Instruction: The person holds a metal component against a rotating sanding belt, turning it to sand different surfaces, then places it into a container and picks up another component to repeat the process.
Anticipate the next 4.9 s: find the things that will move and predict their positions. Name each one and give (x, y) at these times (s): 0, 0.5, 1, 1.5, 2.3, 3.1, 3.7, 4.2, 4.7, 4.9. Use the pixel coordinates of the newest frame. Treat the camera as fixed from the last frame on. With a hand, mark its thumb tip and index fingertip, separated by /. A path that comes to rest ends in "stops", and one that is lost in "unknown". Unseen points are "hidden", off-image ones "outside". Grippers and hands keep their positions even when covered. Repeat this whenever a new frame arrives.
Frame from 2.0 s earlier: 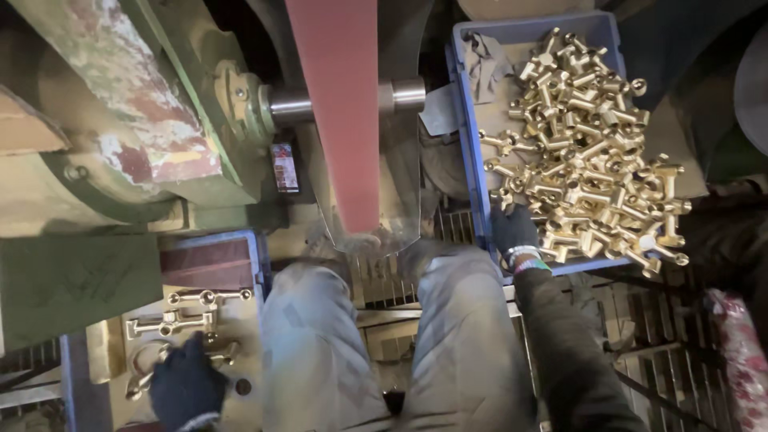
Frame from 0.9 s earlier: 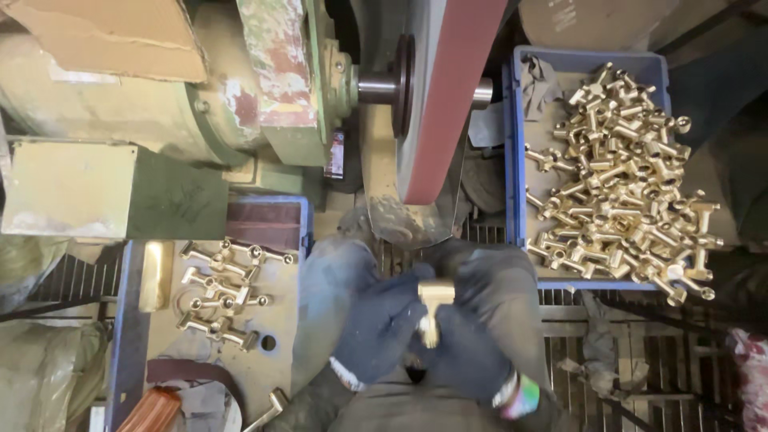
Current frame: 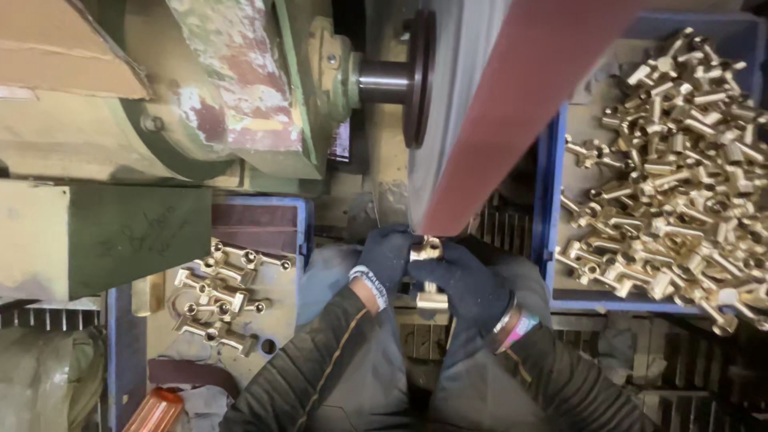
brass tap body fitting: (428, 252) (424, 276) (419, 249) (447, 336) (469, 250) (421, 285) (429, 297) (415, 280) (419, 298) (428, 342)
left hand: (417, 236)/(426, 238) (415, 241)/(418, 230) (408, 229)/(418, 229) (434, 320)/(440, 297) (437, 261)/(445, 253) (412, 248)/(416, 247) (414, 259)/(422, 250) (409, 241)/(415, 243) (409, 261)/(418, 255) (423, 323)/(427, 297)
right hand: (417, 270)/(407, 261) (401, 288)/(399, 256) (408, 262)/(401, 256) (433, 344)/(440, 296) (466, 266)/(454, 243) (401, 307)/(392, 269) (409, 313)/(405, 283) (402, 301)/(393, 271) (402, 312)/(398, 279) (408, 359)/(416, 296)

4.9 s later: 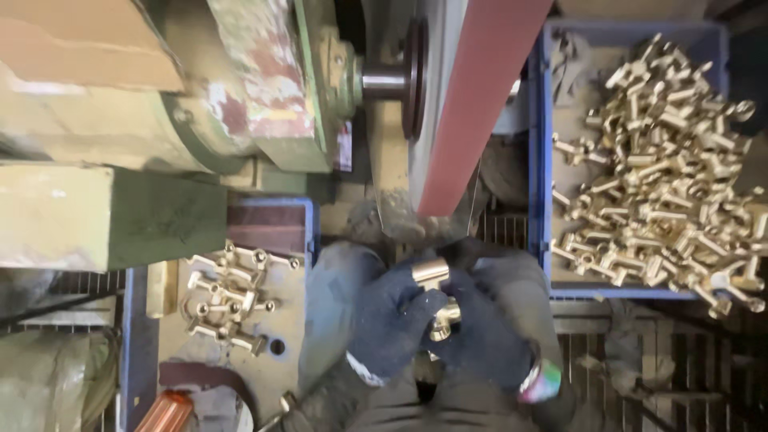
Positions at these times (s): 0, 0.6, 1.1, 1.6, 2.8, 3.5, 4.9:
brass tap body fitting: (442, 317) (473, 233) (457, 299) (229, 295) (223, 292) stops
brass tap body fitting: hidden hidden hidden hidden (504, 344) (431, 287) (430, 267)
left hand: (436, 298)/(439, 276) (443, 235)/(446, 233) (430, 303)/(432, 275) (240, 312)/(238, 286) (451, 355)/(461, 331) (419, 270)/(427, 252) (420, 237)/(424, 228)
right hand: (424, 334)/(429, 276) (478, 240)/(466, 215) (457, 308)/(452, 266) (546, 297)/(556, 275) (525, 366)/(534, 348) (415, 303)/(415, 279) (409, 285)/(404, 242)

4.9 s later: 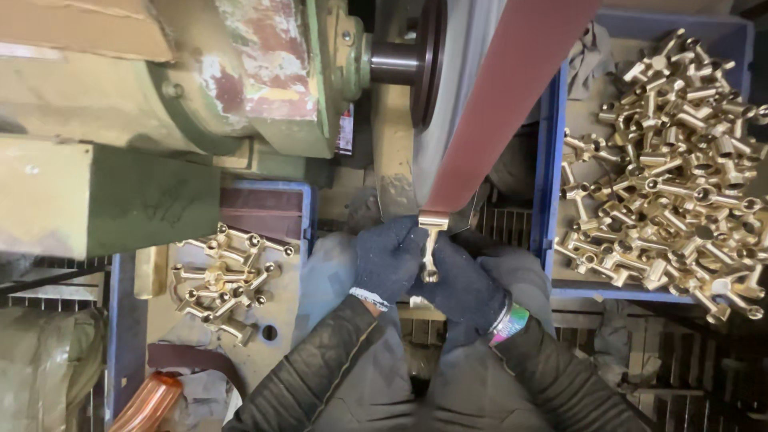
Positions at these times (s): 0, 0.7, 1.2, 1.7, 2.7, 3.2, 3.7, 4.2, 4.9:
brass tap body fitting: (430, 266) (432, 296) (474, 268) (474, 232) (421, 269) (429, 285) (417, 269) (421, 286) (469, 237)
left hand: (421, 234)/(426, 225) (425, 263)/(432, 255) (444, 264)/(448, 254) (433, 231)/(446, 228) (414, 236)/(419, 239) (417, 247)/(422, 239) (409, 235)/(412, 240) (413, 250)/(418, 243) (438, 239)/(441, 235)
right hand: (408, 283)/(404, 238) (418, 314)/(420, 266) (468, 277)/(476, 239) (473, 239)/(465, 213) (411, 286)/(402, 268) (414, 302)/(408, 273) (407, 290)/(399, 270) (410, 308)/(403, 272) (470, 250)/(461, 220)

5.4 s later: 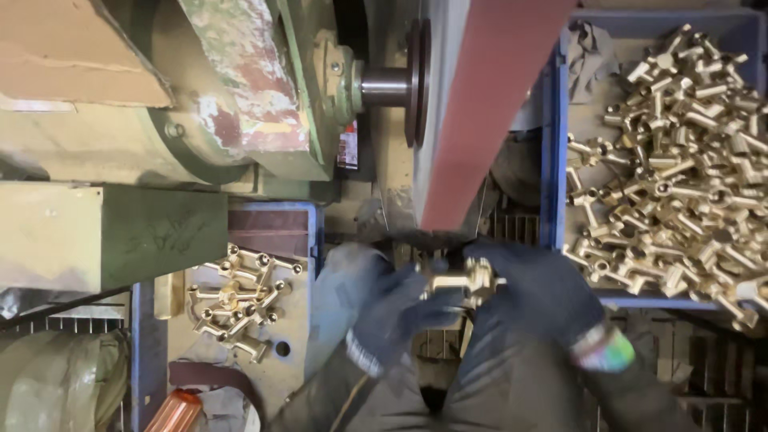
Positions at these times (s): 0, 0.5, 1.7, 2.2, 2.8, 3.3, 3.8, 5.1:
brass tap body fitting: (478, 281) (428, 407) (431, 295) (424, 280) (427, 292) (471, 285) (468, 239) (425, 254)
left hand: (416, 283)/(435, 271) (409, 364)/(413, 348) (424, 257)/(431, 253) (419, 244)/(422, 241) (423, 264)/(427, 252) (443, 275)/(448, 264) (440, 246)/(448, 242) (415, 248)/(423, 248)
right hand: (487, 294)/(469, 246) (420, 415)/(417, 367) (421, 313)/(413, 287) (411, 297)/(402, 259) (418, 309)/(413, 275) (476, 291)/(479, 256) (478, 250)/(471, 227) (419, 274)/(411, 264)

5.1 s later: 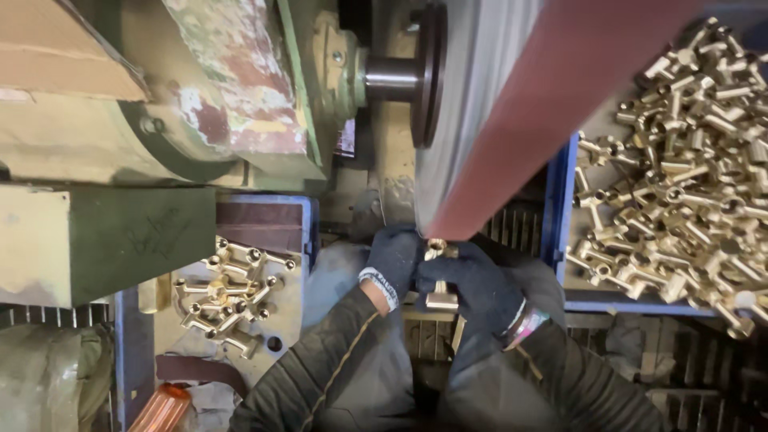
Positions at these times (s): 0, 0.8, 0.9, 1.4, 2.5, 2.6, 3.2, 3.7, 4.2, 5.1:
brass tap body fitting: (437, 252) (433, 251) (430, 251) (457, 329) (315, 351) (221, 317) (229, 312) (203, 314) stops
brass tap body fitting: (600, 232) (600, 232) (600, 232) (600, 232) (600, 232) (600, 232) (599, 206) (467, 426) (447, 281) (441, 299)
left hand: (421, 239)/(429, 240) (414, 236)/(423, 238) (411, 232)/(422, 235) (442, 317)/(450, 294) (321, 365)/(312, 337) (252, 343)/(244, 314) (278, 317)/(268, 296) (453, 397)/(470, 373) (439, 269)/(448, 255) (424, 265)/(433, 257)
right hand: (428, 271)/(419, 259) (423, 273)/(414, 262) (424, 261)/(417, 254) (446, 348)/(460, 296) (476, 387)/(493, 341) (538, 356)/(552, 328) (587, 203)/(616, 191) outside/(445, 395) (433, 305)/(424, 276) (430, 317)/(422, 290)

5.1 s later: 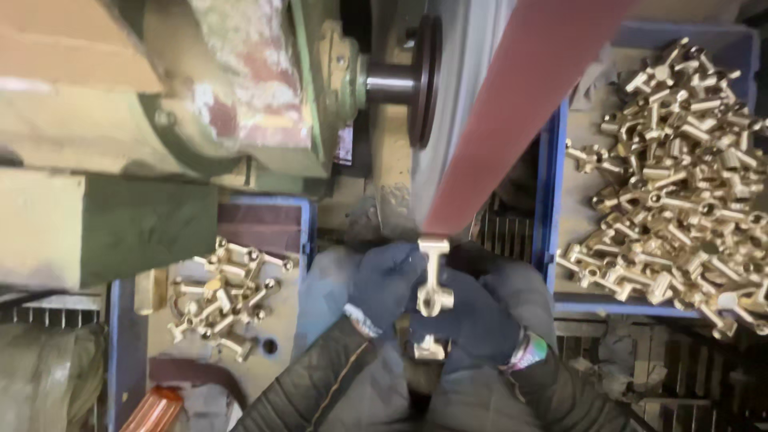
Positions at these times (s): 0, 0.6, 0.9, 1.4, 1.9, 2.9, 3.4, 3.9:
brass tap body fitting: (432, 298) (425, 280) (423, 257) (457, 335) (471, 243) (428, 282) (427, 280) (478, 413)
left hand: (416, 266)/(424, 259) (415, 245)/(416, 253) (407, 240)/(416, 245) (441, 320)/(443, 303) (440, 245)/(447, 237) (419, 252)/(425, 246) (417, 258)/(425, 257) (345, 296)/(348, 286)
right hand: (421, 313)/(413, 288) (416, 301)/(403, 273) (416, 270)/(410, 264) (456, 344)/(468, 302) (479, 250)/(467, 217) (408, 299)/(401, 262) (418, 299)/(406, 278) (469, 400)/(474, 367)

